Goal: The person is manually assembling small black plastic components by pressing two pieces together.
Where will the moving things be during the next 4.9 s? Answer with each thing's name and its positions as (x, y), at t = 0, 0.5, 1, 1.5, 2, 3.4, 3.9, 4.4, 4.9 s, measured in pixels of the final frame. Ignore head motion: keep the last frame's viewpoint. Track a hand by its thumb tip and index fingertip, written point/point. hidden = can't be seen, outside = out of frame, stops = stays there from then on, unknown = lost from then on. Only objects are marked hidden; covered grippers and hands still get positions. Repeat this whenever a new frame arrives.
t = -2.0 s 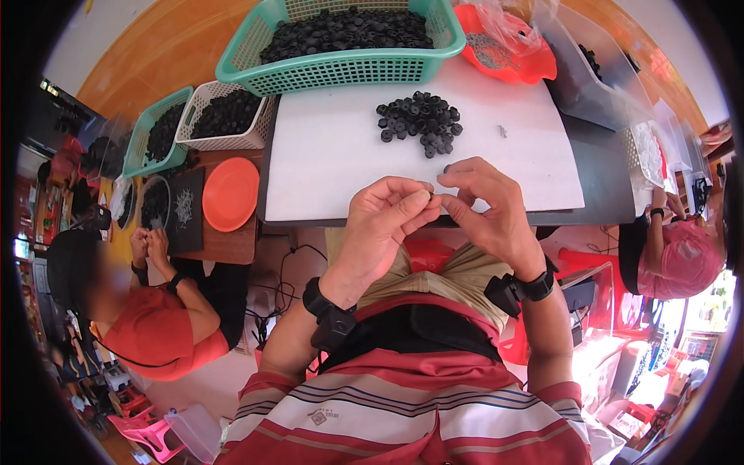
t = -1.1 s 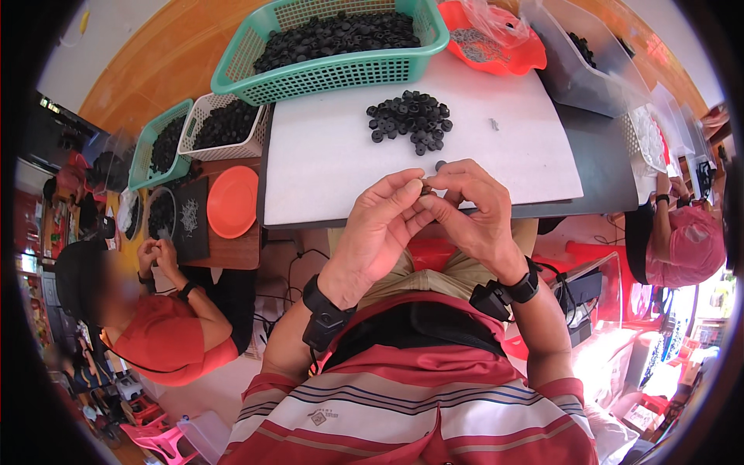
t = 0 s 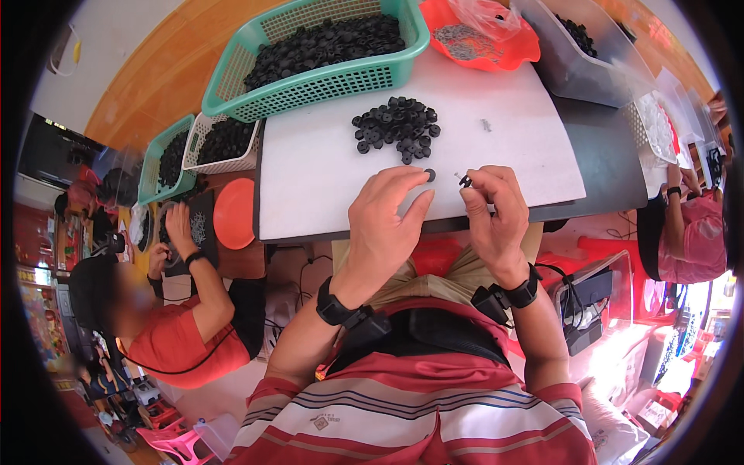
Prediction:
black plastic cap with grey pin: (465, 181) (469, 178) (465, 179) (461, 179) (446, 182) (424, 178) stops
left hand: (428, 193)/(424, 175) (426, 184)/(428, 169) (425, 190)/(430, 174) (415, 182)/(423, 167) (405, 175)/(413, 163) (400, 175)/(408, 163) (408, 175)/(418, 164) (408, 176)/(419, 166) (413, 178)/(423, 168)
right hand: (462, 189)/(470, 175) (465, 188)/(472, 173) (463, 190)/(468, 175) (460, 189)/(464, 174) (447, 192)/(452, 174) (427, 191)/(427, 173) (427, 191)/(433, 176) (432, 190)/(436, 173) (435, 190)/(437, 173)

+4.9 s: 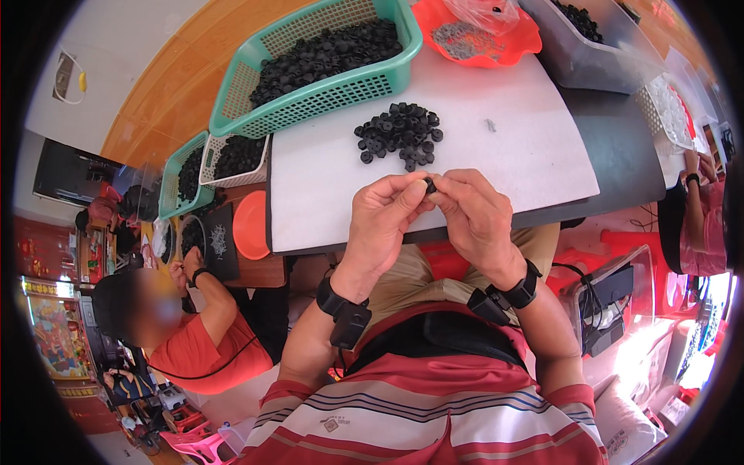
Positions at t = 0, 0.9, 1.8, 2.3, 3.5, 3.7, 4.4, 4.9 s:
black plastic cap with grey pin: (430, 186) (432, 184) (440, 193) (444, 196) hidden hidden hidden hidden
black plastic cap: (428, 185) (429, 183) (436, 192) (440, 195) hidden hidden hidden hidden
left hand: (415, 186)/(426, 175) (417, 184)/(427, 174) (424, 186)/(428, 175) (427, 190)/(431, 181) (344, 96)/(338, 87) (292, 74)/(285, 65) (394, 182)/(389, 170) (406, 190)/(402, 176)
right hand: (439, 196)/(439, 180) (432, 194)/(433, 174) (434, 200)/(435, 182) (437, 203)/(438, 185) (444, 203)/(446, 171) (437, 201)/(438, 177) (442, 182)/(443, 167) (440, 164)/(440, 152)

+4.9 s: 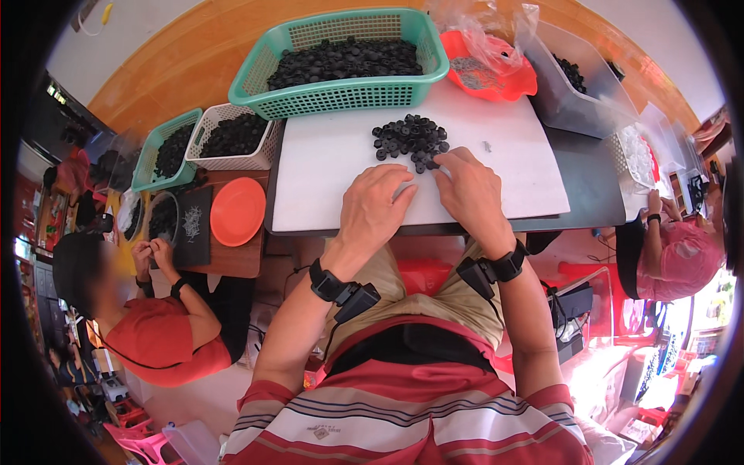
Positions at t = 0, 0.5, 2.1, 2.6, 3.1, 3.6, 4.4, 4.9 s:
small grey pin: hidden hidden hidden (485, 147) (464, 182) (450, 200) (448, 200) (444, 195)
left hand: (411, 189)/(409, 177) (412, 190)/(410, 177) (433, 197)/(435, 190) (434, 196)/(436, 188) (441, 202)/(437, 184) (445, 210)/(436, 180) (445, 212)/(441, 192) (438, 206)/(440, 186)
right hand: (441, 172)/(441, 162) (439, 173)/(438, 164) (493, 151)/(494, 149) (495, 153)/(495, 149) (469, 181)/(468, 179) (455, 204)/(458, 200) (451, 210)/(454, 206) (451, 205)/(448, 195)

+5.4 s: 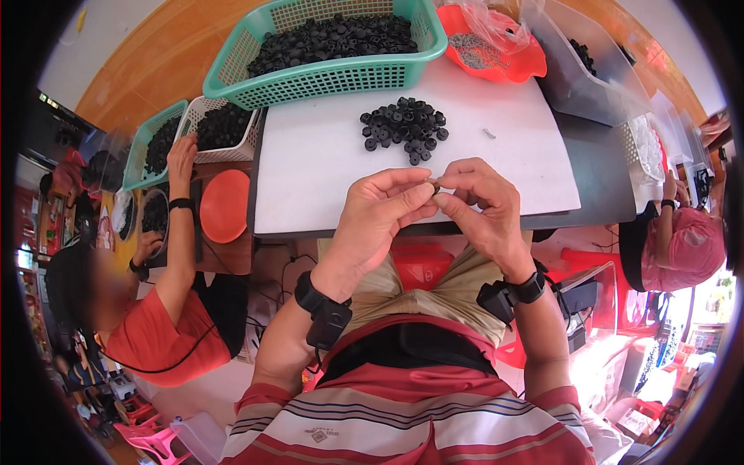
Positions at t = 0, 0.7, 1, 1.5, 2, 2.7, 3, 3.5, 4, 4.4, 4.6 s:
black plastic cap: (435, 187) (434, 181) (444, 174) (448, 171) (451, 170) (452, 169) (453, 169) (453, 168) (450, 169) (438, 174) (426, 175)
small grey pin: (441, 185) (437, 175) (436, 171) (440, 168) (443, 168) (444, 166) (445, 166) (445, 165) (442, 167) (430, 172) (418, 173)
black plastic cap: hidden hidden hidden (369, 146) (374, 152) (379, 154) (381, 154) (383, 157) (382, 160) (390, 165) (395, 169)
left hand: (422, 189)/(428, 174) (419, 181)/(427, 171) (393, 166)/(385, 149) (370, 155)/(364, 140) (377, 160)/(375, 143) (380, 161)/(385, 148) (379, 162)/(386, 144) (382, 169)/(383, 150) (370, 159)/(381, 150) (375, 166)/(384, 152) (381, 168)/(390, 155)
right hand: (440, 202)/(440, 185) (433, 192)/(440, 175) (442, 183)/(448, 170) (448, 179)/(451, 170) (453, 176)/(453, 169) (453, 176)/(453, 168) (453, 176)/(454, 167) (453, 176)/(454, 167) (450, 176)/(451, 168) (435, 184)/(441, 168) (425, 186)/(432, 168)

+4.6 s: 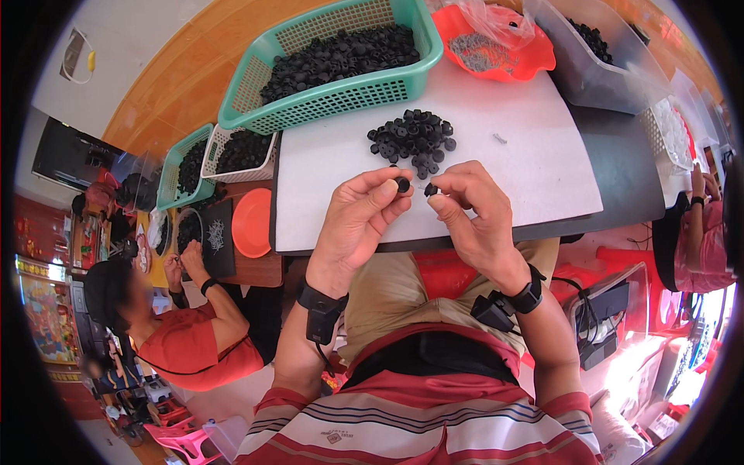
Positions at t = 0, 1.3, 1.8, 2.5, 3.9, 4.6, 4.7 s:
black plastic cap: (431, 189) (418, 193) (418, 193) (419, 192) (380, 175) hidden hidden
black plastic cap: (402, 185) (411, 191) (412, 191) (415, 191) (378, 175) hidden hidden
left hand: (387, 186)/(397, 171) (400, 195)/(406, 179) (402, 194)/(408, 180) (406, 194)/(414, 181) (382, 183)/(378, 169) (283, 67)/(276, 62) (284, 74)/(277, 66)
right hand: (431, 200)/(436, 181) (419, 203)/(424, 188) (423, 203)/(424, 188) (426, 200)/(427, 186) (441, 176)/(448, 164) (435, 174)/(439, 171) (435, 173)/(439, 170)

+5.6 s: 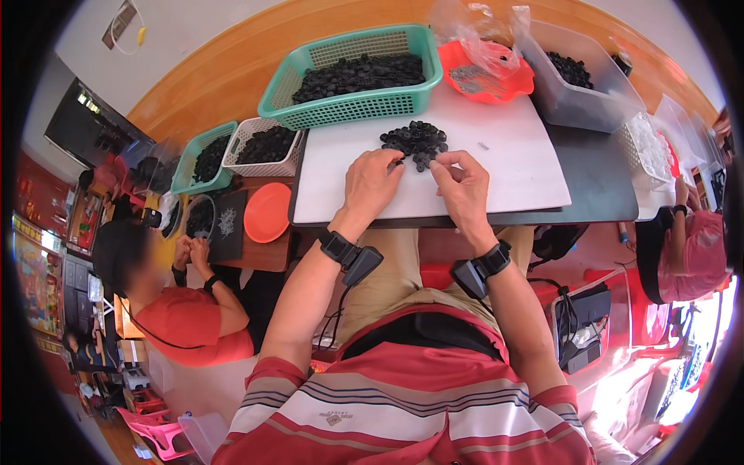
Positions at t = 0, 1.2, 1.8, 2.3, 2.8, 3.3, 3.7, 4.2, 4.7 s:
black plastic cap: (399, 162) (408, 168) (407, 169) (407, 169) (408, 170) (423, 178) (429, 184) stops
small grey pin: hidden hidden hidden (496, 155) (448, 169) (428, 184) (433, 187) (436, 192) hidden
left hand: (402, 168)/(398, 157) (409, 174)/(408, 164) (409, 175)/(408, 165) (406, 170)/(410, 161) (403, 174)/(407, 166) (415, 182)/(422, 173) (422, 186)/(428, 179) stops
right hand: (433, 164)/(436, 163) (497, 152)/(492, 145) (496, 152)/(499, 146) (501, 163)/(502, 161) (456, 176)/(448, 171) (434, 187)/(426, 183) (438, 189)/(430, 185) (443, 196)/(441, 190) (451, 173)/(446, 158)

